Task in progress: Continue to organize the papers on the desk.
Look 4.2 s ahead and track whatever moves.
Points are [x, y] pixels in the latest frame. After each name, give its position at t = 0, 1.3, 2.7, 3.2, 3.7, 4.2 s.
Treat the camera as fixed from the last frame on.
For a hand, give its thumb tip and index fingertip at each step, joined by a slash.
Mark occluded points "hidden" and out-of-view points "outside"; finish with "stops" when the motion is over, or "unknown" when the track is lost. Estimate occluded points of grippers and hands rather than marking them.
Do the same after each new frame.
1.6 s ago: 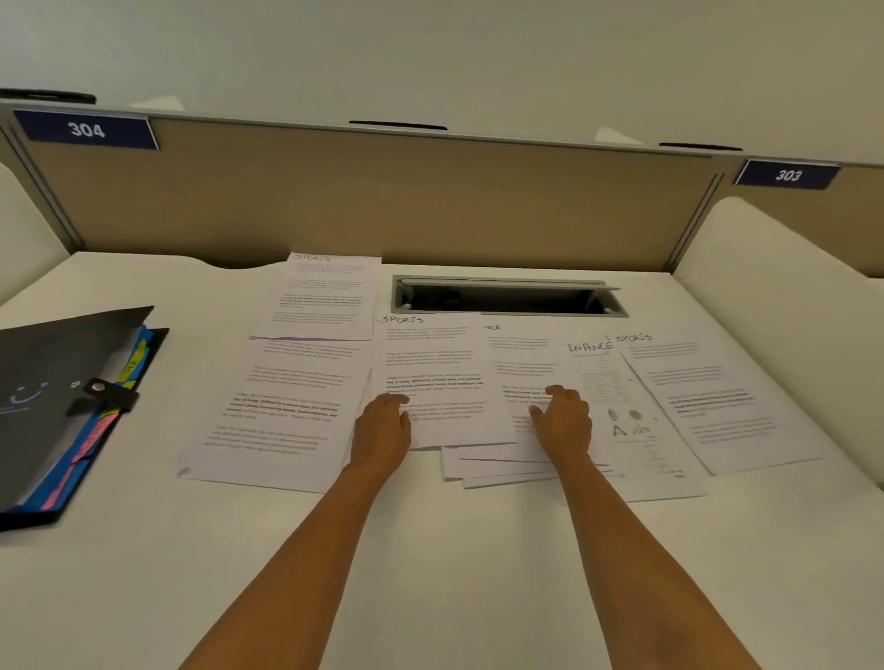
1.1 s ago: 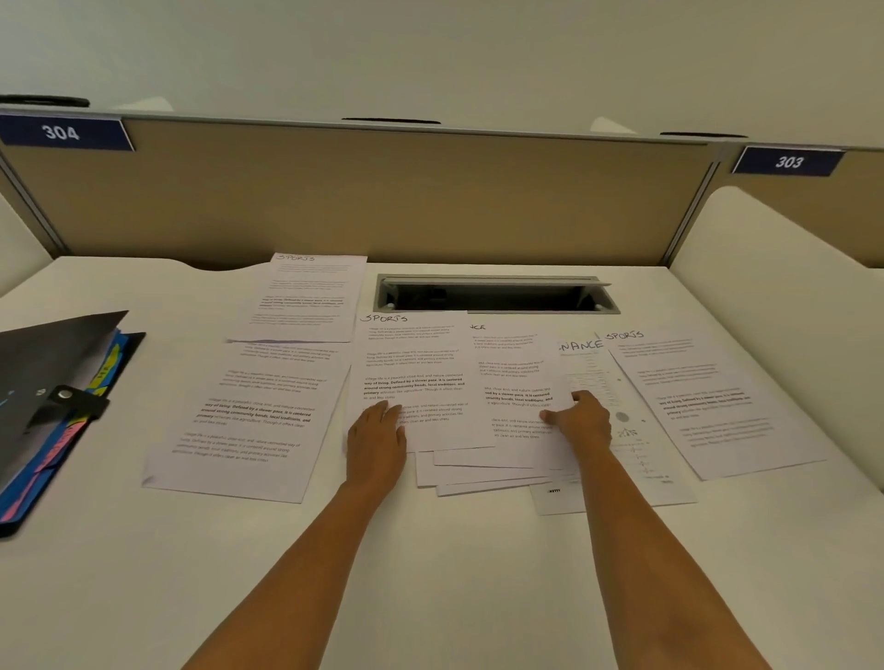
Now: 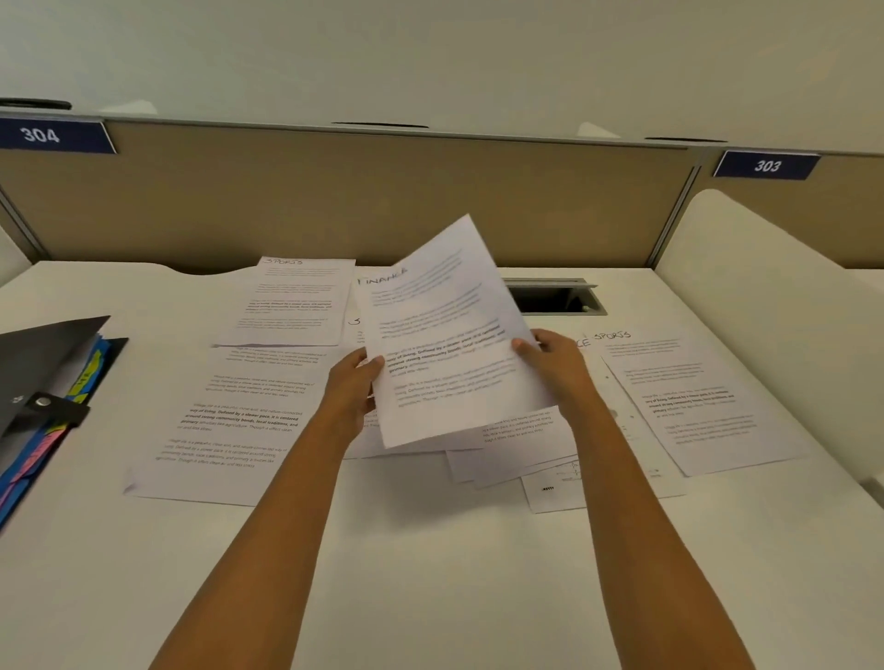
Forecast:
Finance text sheet: [449, 338] [433, 415] hidden hidden hidden hidden
Finance sheet with diagrams: [628, 435] [603, 309] [491, 378] [539, 365] [595, 350] [601, 346]
Sports text sheet: [362, 414] [362, 414] [388, 370] [346, 380] [301, 390] [301, 390]
Finance text sheet: [518, 439] [518, 439] [518, 439] [518, 439] [518, 439] [495, 394]
left hand: [381, 359]/[384, 349] [368, 419]/[370, 408] [387, 406]/[355, 390] unknown
right hand: [518, 338]/[515, 341] [669, 268]/[670, 255] [531, 389]/[536, 388] unknown

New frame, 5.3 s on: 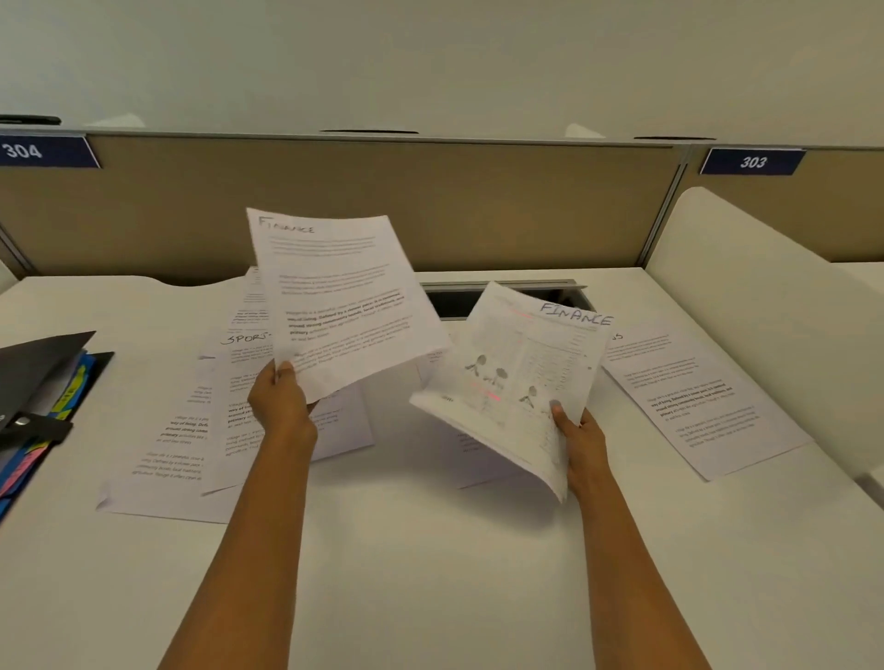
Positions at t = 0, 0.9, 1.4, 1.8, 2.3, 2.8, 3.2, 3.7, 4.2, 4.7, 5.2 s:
Finance sheet with diagrams: [518, 380] [535, 400] [512, 377] [502, 385] hidden hidden hidden hidden hidden hidden hidden
Finance text sheet: [343, 301] [459, 400] [436, 377] [422, 388] [420, 408] [426, 485] hidden hidden hidden hidden hidden
Finance text sheet: [477, 463] [477, 463] [477, 463] [535, 405] [534, 362] [444, 358] [428, 430] [444, 450] [448, 367] [450, 365] [396, 299]
left hand: [288, 363]/[286, 351] [402, 412]/[402, 408] [383, 413]/[385, 403] [371, 421]/[376, 409] [364, 422]/[364, 417] [345, 400]/[375, 418] [370, 425]/[368, 412] [408, 429]/[407, 415] [402, 322]/[396, 302] [403, 315]/[398, 297] [324, 289]/[310, 270]
right hand: [551, 404]/[552, 395] [538, 399]/[523, 416] [537, 412]/[568, 394] [535, 414]/[581, 395] [609, 345]/[607, 340] [522, 379]/[530, 368] [493, 427]/[512, 410] [474, 434]/[479, 421] [506, 326]/[517, 312] [499, 325]/[513, 307] [528, 346]/[530, 336]

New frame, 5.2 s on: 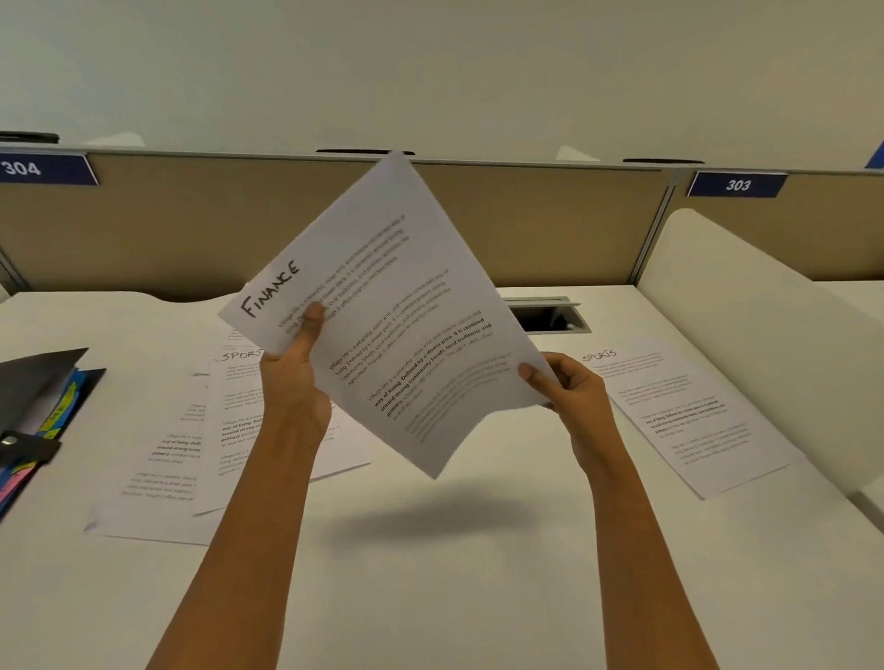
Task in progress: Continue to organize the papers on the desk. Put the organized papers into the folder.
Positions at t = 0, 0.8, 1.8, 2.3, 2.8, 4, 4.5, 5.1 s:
Finance text sheet: [394, 318] [467, 334] [452, 393] [457, 376] [341, 322] [175, 453] [158, 465] [164, 465]
black folder with smiley face: [35, 417] [35, 417] [35, 417] [35, 417] [35, 417] [35, 417] outside outside
left hand: [323, 308]/[308, 289] [355, 355]/[340, 323] [365, 374]/[360, 365] [330, 366]/[310, 343] [302, 362]/[298, 341] outside outside outside
right hand: [524, 365]/[526, 355] [533, 356]/[548, 346] [539, 388]/[545, 371] [527, 395]/[530, 389] [413, 404]/[429, 378] [207, 460]/[236, 443] [189, 469]/[219, 453] [192, 468]/[223, 455]

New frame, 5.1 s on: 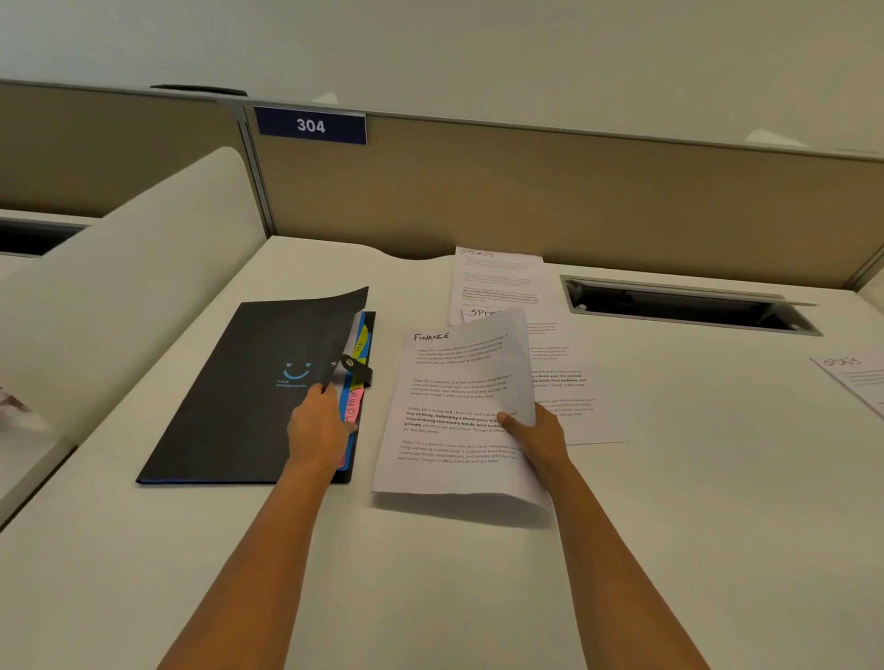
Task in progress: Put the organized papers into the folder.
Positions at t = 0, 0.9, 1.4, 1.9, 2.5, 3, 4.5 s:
Finance text sheet: [463, 405] [462, 407] [463, 406] [462, 405] [463, 407] [462, 407] [407, 392]
left hand: [353, 416]/[332, 393] [328, 404]/[330, 372] [342, 414]/[332, 403] [333, 394]/[337, 380] [351, 416]/[333, 394] [345, 404]/[330, 406] [313, 369]/[312, 376]
right hand: [498, 411]/[509, 404] [497, 411]/[508, 404] [497, 411]/[508, 403] [498, 412]/[508, 404] [498, 412]/[508, 403] [497, 413]/[507, 404] [450, 390]/[456, 375]

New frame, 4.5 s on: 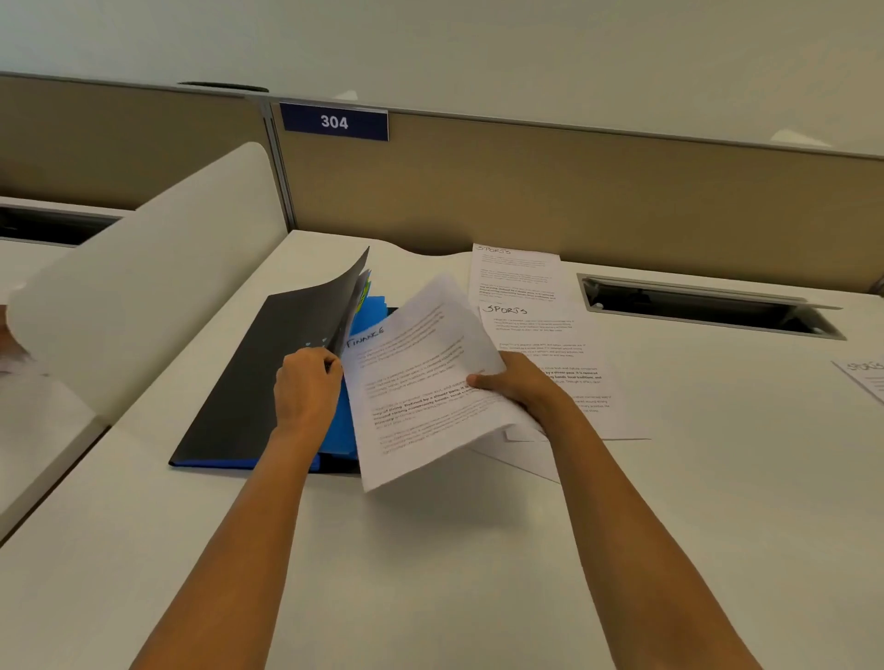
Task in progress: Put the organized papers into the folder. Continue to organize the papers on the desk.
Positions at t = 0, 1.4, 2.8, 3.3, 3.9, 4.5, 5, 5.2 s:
Sports text sheet: [555, 366] [555, 366] [555, 366] [555, 366] [577, 362] [615, 358] [595, 368] hidden
Finance text sheet: [425, 383] [360, 400] hidden hidden hidden hidden hidden hidden
Sports text sheet: [518, 449] [518, 449] [518, 449] [518, 449] [499, 402] [568, 285] [593, 365] [602, 334]
black folder with smiley face: [276, 376] [295, 381] stops
left hand: [336, 357]/[334, 364] [352, 358]/[347, 357] [385, 381]/[378, 392] [472, 359]/[463, 351] [476, 371]/[449, 367] [493, 275]/[477, 270] [529, 347]/[512, 339] [507, 323]/[492, 316]
right hand: [469, 381]/[474, 367] [358, 364]/[367, 359] [502, 371]/[508, 352] [603, 383]/[636, 374] [612, 379]/[624, 379] [636, 376]/[630, 376] [628, 370]/[628, 375] [643, 349]/[640, 352]

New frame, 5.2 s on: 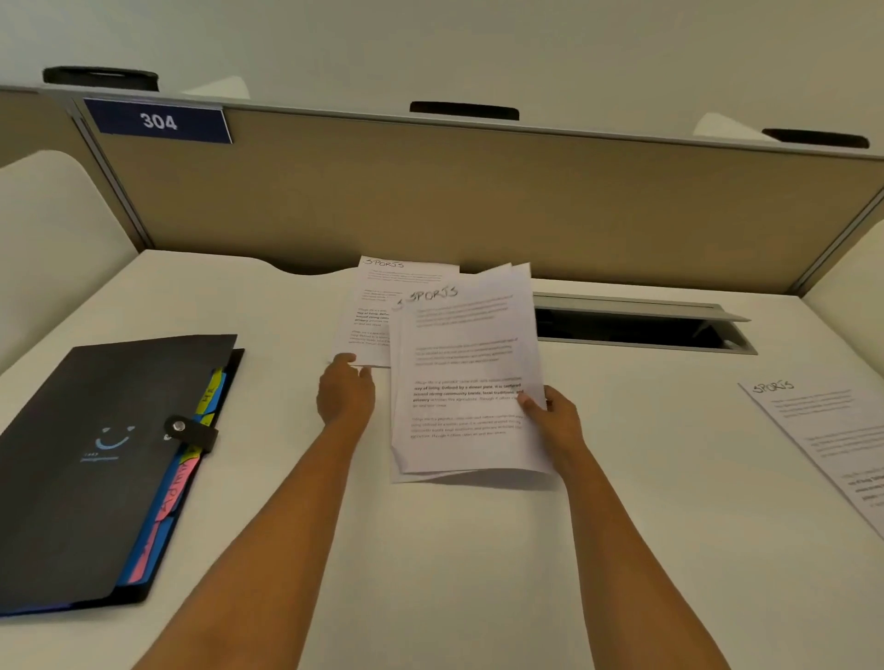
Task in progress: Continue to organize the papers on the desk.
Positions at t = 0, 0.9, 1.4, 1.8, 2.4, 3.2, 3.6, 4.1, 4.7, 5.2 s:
Sports text sheet: [472, 376] [490, 354] [531, 388] [583, 414] hidden hidden hidden hidden hidden hidden
Sports text sheet: [387, 307] [348, 274] [456, 352] [497, 409] [608, 478] [622, 483] [616, 478] [618, 479] [557, 458] [565, 451]
Sports text sheet: [834, 439] [834, 439] [834, 439] [834, 439] [834, 439] [655, 432] [652, 436] [664, 422] [592, 448] [606, 451]
left hand: [362, 367]/[350, 358] [287, 323]/[286, 320] [381, 408]/[380, 398] [429, 403]/[395, 415] [537, 499]/[536, 489] [552, 486]/[549, 470] [544, 483]/[546, 473] [546, 483]/[552, 479] [569, 471]/[547, 465] [602, 515]/[586, 488]
right hand: [520, 391]/[521, 392] [532, 377]/[534, 374] [522, 408]/[522, 409] [573, 440]/[566, 439] [802, 491]/[831, 471] [780, 470]/[804, 445] [771, 482]/[813, 439] [772, 466]/[777, 455] [691, 529]/[685, 479] [708, 507]/[682, 482]

